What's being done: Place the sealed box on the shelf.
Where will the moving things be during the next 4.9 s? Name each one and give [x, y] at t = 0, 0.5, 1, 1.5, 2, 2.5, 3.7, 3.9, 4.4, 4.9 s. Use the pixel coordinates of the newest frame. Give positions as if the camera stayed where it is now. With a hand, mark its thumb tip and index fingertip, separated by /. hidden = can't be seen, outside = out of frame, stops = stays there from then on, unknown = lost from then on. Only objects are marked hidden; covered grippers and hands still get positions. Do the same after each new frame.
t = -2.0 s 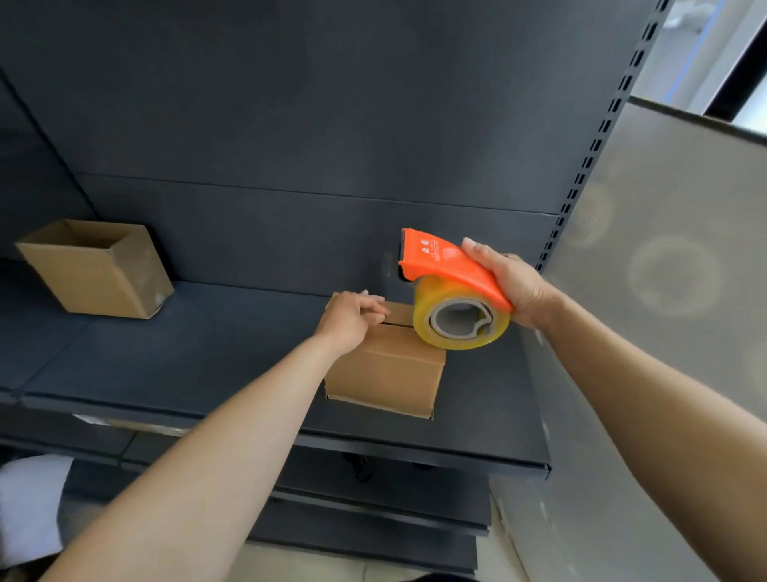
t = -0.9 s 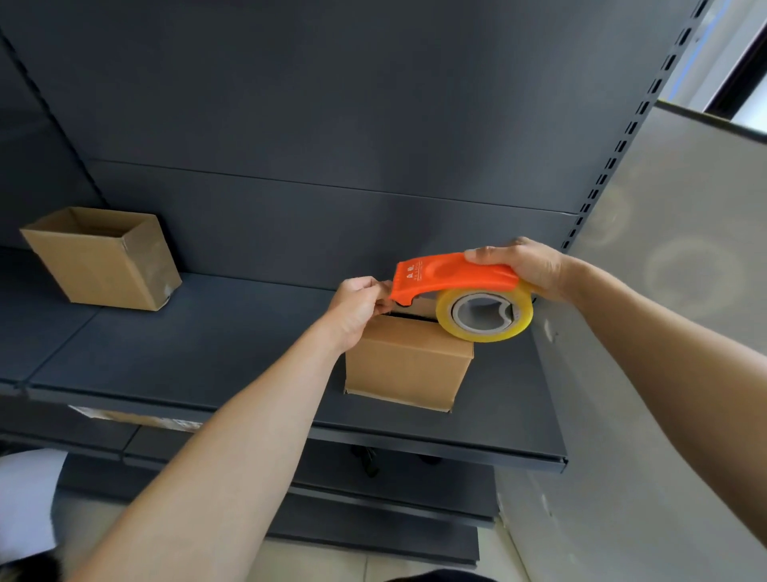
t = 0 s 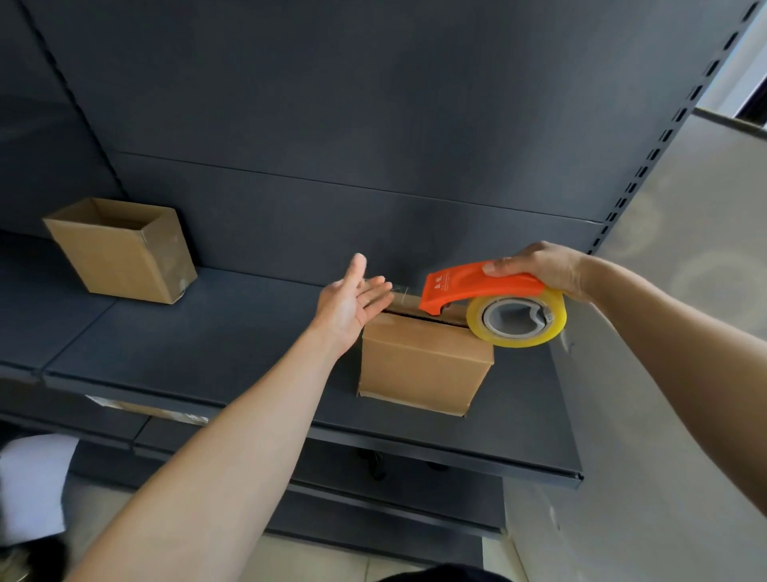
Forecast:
orange tape dispenser with tape roll: [499, 302] [476, 290] [465, 292] [453, 293] [451, 291] [452, 293] [653, 318] [637, 328] [575, 344] [547, 341]
left hand: [369, 263]/[369, 280] [351, 271]/[354, 275] [338, 278]/[343, 288] [333, 296]/[339, 306] [354, 308]/[359, 325] [355, 321]/[343, 326] [385, 303]/[398, 287] [386, 302]/[399, 286] [387, 303]/[399, 286] [388, 303]/[403, 282]
right hand: [476, 270]/[493, 286] [449, 261]/[474, 275] [440, 266]/[464, 278] [425, 271]/[451, 279] [423, 269]/[448, 277] [420, 264]/[443, 274] [644, 293]/[628, 305] [594, 305]/[614, 318] [535, 327]/[563, 326] [533, 335]/[545, 337]

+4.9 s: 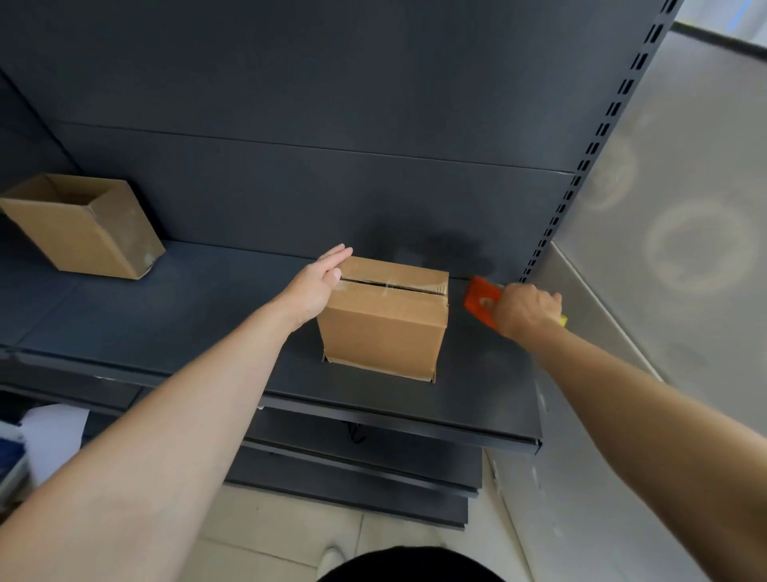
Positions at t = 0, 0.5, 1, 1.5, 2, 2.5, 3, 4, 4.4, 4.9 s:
orange tape dispenser with tape roll: [503, 306] [497, 331] stops
cardboard box with a pale torn patch: [383, 318] [385, 315] [385, 318] [382, 295] [368, 294] [363, 296] [271, 244] [28, 259] [21, 257] [22, 259]
left hand: [333, 271]/[351, 248] [336, 266]/[332, 253] [340, 259]/[339, 279] [335, 266]/[336, 261] [297, 318]/[314, 290] [300, 260]/[314, 278] [208, 248]/[208, 248] outside outside outside
right hand: [491, 300]/[508, 302] [458, 256]/[474, 292] [423, 293]/[436, 293] [424, 264]/[432, 288] [407, 312]/[414, 311] [403, 280]/[423, 295] [321, 217]/[317, 233] [37, 233]/[55, 261] [19, 231]/[61, 218] outside

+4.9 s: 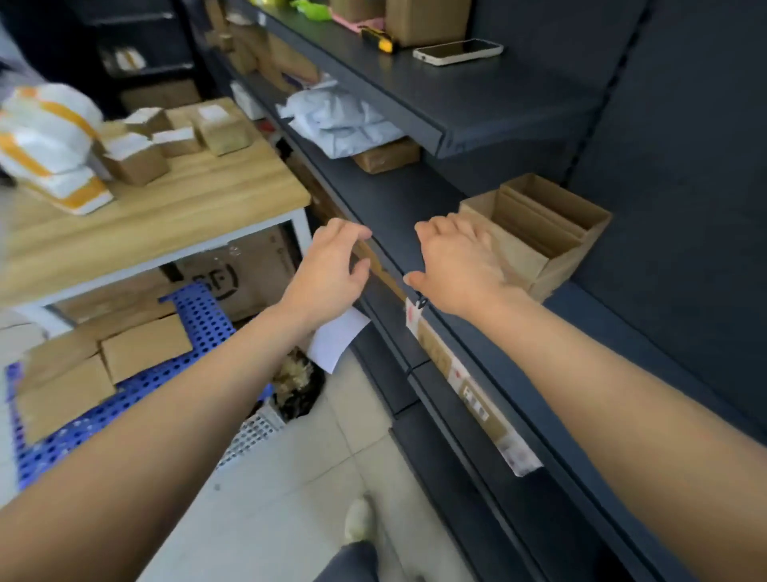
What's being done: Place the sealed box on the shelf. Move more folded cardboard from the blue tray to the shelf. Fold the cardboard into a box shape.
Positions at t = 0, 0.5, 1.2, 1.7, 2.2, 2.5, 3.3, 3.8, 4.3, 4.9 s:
small brown folding carton: [144, 338] [144, 338] [144, 338] [144, 338] [146, 336] [126, 319] [212, 172] outside hidden outside
flattened brown cardboard box: [62, 390] [62, 390] [62, 390] [62, 390] [58, 380] [20, 365] [85, 174] [494, 392] outside outside
left hand: [367, 256]/[370, 232] [40, 320]/[10, 276] outside [62, 394]/[61, 417] [73, 400]/[75, 407] [38, 384]/[41, 389] [84, 230]/[101, 227] [458, 426]/[454, 433] outside outside
right hand: [405, 269]/[419, 225] [101, 291]/[99, 230] [8, 306]/[27, 278] [142, 343]/[173, 331] [167, 342]/[181, 341] [153, 322]/[161, 319] [270, 235]/[280, 224] outside unknown

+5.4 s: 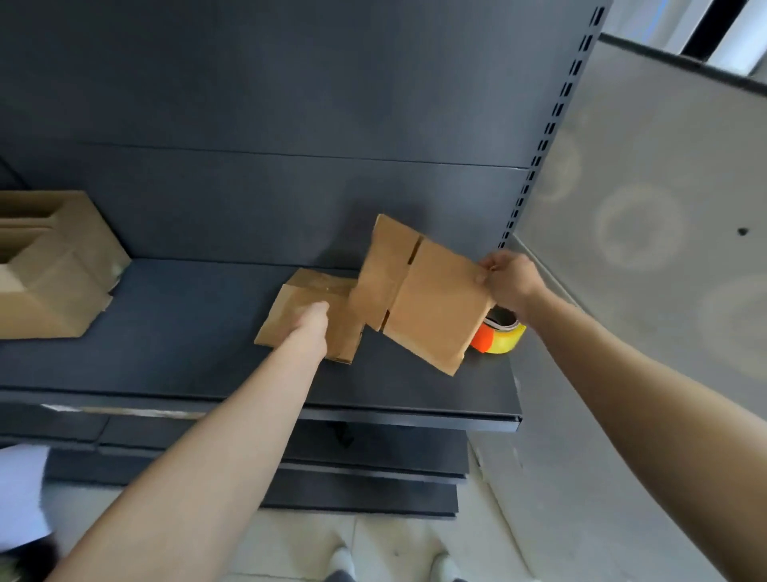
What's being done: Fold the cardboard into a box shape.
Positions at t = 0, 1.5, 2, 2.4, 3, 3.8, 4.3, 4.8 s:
small brown folding carton: [422, 294] [431, 339] [432, 335] [430, 331] [429, 331] [426, 331] [426, 339] [428, 339]
left hand: [324, 300]/[320, 310] [391, 303]/[387, 286] [396, 318]/[385, 294] [392, 302]/[397, 286] [399, 319]/[398, 291] [415, 319]/[395, 297] [414, 322]/[403, 298] [420, 312]/[411, 314]
right hand: [480, 279]/[473, 273] [462, 290]/[467, 302] [457, 280]/[461, 297] [459, 278]/[464, 301] [460, 302]/[460, 309] [445, 306]/[448, 314] [443, 311]/[446, 316] [469, 287]/[470, 301]

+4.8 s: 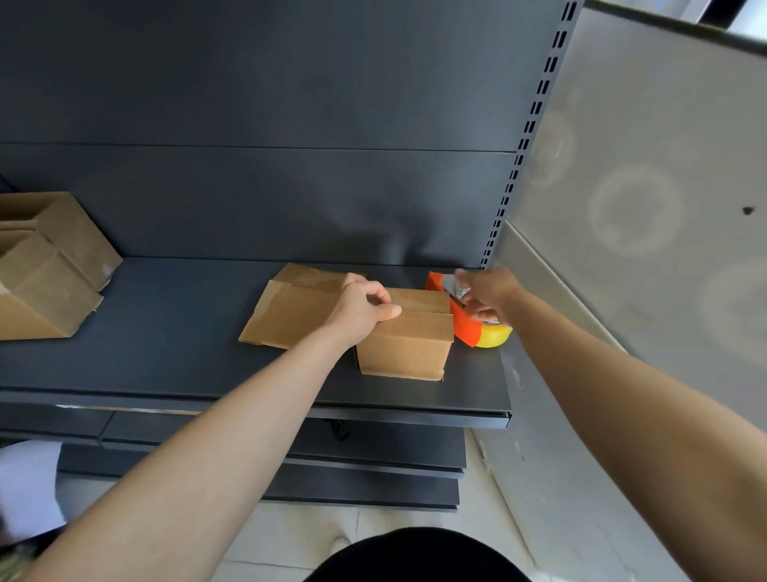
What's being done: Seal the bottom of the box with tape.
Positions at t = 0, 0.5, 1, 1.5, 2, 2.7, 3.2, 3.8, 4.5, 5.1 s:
orange tape dispenser with tape roll: [471, 314] [478, 296] [464, 280] [415, 287] [405, 296] [416, 299] [369, 297] [371, 299] [398, 301] [589, 318]
left hand: [400, 306]/[391, 308] [400, 308]/[392, 306] [399, 309]/[391, 306] [366, 234]/[388, 279] [382, 285]/[386, 286] [370, 280]/[364, 290] [363, 296]/[363, 307] [364, 310]/[355, 324] [399, 329]/[392, 286] [396, 328]/[393, 276]
right hand: [454, 279]/[455, 293] [471, 306]/[471, 300] [456, 231]/[461, 254] [436, 236]/[449, 261] [426, 238]/[450, 271] [426, 253]/[460, 273] [400, 257]/[445, 266] [399, 255]/[444, 265] [405, 254]/[444, 267] [563, 278]/[591, 297]

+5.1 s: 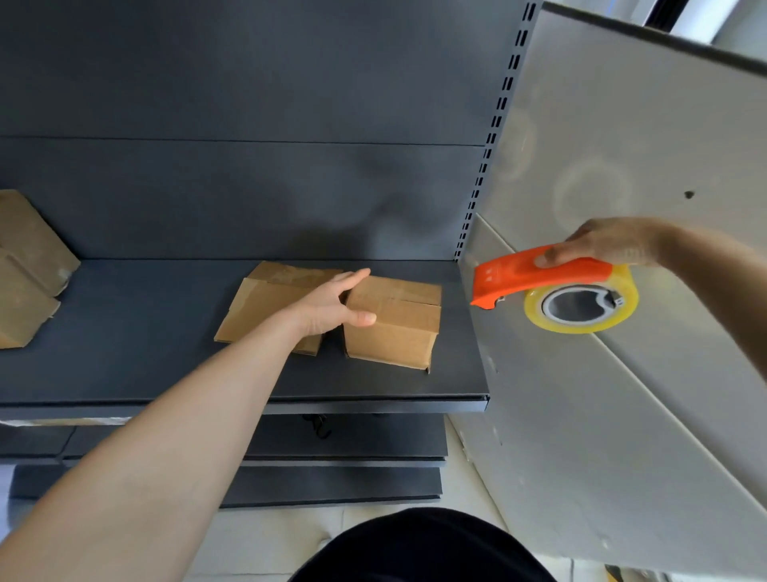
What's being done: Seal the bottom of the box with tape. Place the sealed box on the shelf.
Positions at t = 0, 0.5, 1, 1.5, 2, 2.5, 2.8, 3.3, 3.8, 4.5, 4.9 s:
orange tape dispenser with tape roll: [558, 288] [557, 320] [497, 317] [446, 291] stops
small brown folding carton: [392, 322] [395, 324] [394, 322] [394, 319] [398, 321] [399, 324] [394, 308] [356, 272] [155, 236] [103, 250] [103, 251]
left hand: [376, 318]/[370, 268] [377, 319]/[374, 268] [376, 319]/[370, 269] [378, 318]/[370, 267] [383, 311]/[361, 261] [375, 280]/[364, 296] [360, 250]/[354, 277] [315, 303]/[303, 262] [100, 266]/[82, 235] [62, 268]/[38, 263] unknown
right hand: [532, 260]/[558, 278] [527, 307]/[555, 310] [461, 304]/[491, 293] [457, 297]/[461, 290] [420, 291]/[434, 306] [422, 309]/[431, 310] [425, 261]/[419, 288] [416, 288]/[392, 274] [205, 246]/[191, 240] [128, 278]/[143, 257] unknown

